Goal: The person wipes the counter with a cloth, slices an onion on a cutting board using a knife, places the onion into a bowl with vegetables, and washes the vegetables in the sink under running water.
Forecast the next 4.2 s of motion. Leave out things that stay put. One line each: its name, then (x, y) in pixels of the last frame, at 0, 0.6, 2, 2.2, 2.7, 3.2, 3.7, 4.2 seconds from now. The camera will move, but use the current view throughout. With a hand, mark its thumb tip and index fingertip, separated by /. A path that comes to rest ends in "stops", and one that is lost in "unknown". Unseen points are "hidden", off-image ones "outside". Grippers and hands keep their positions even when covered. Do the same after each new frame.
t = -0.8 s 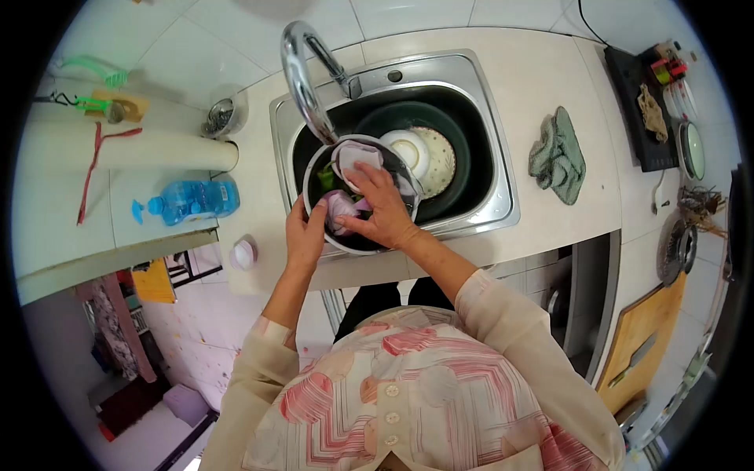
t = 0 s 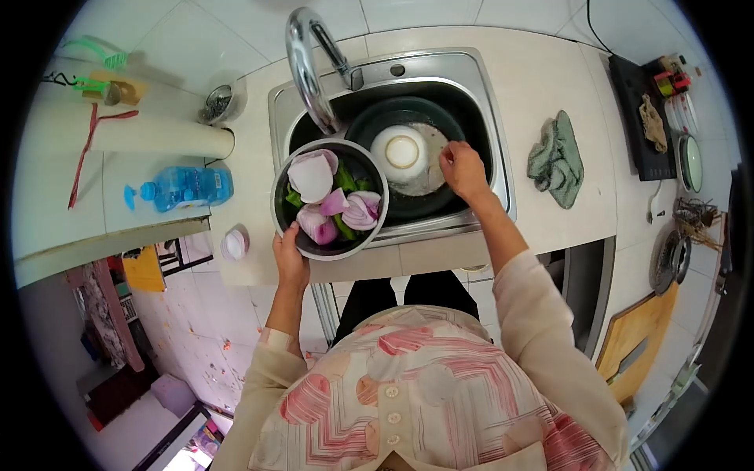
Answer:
metal bowl of onion and green peppers: (330, 199) (323, 198) (344, 202) (347, 200) (339, 197) (319, 193) (307, 186) (308, 189)
left hand: (294, 224)/(297, 213) (287, 225)/(291, 213) (299, 216)/(302, 204) (304, 218)/(306, 205) (296, 213)/(293, 196) (277, 208)/(267, 183) (263, 195)/(246, 169) (268, 191)/(244, 164)
right hand: (438, 159)/(441, 152) (436, 173)/(436, 166) (331, 230)/(326, 178) (337, 231)/(334, 175) (329, 230)/(330, 167) (309, 224)/(316, 158) (295, 217)/(308, 147) (298, 217)/(311, 145)

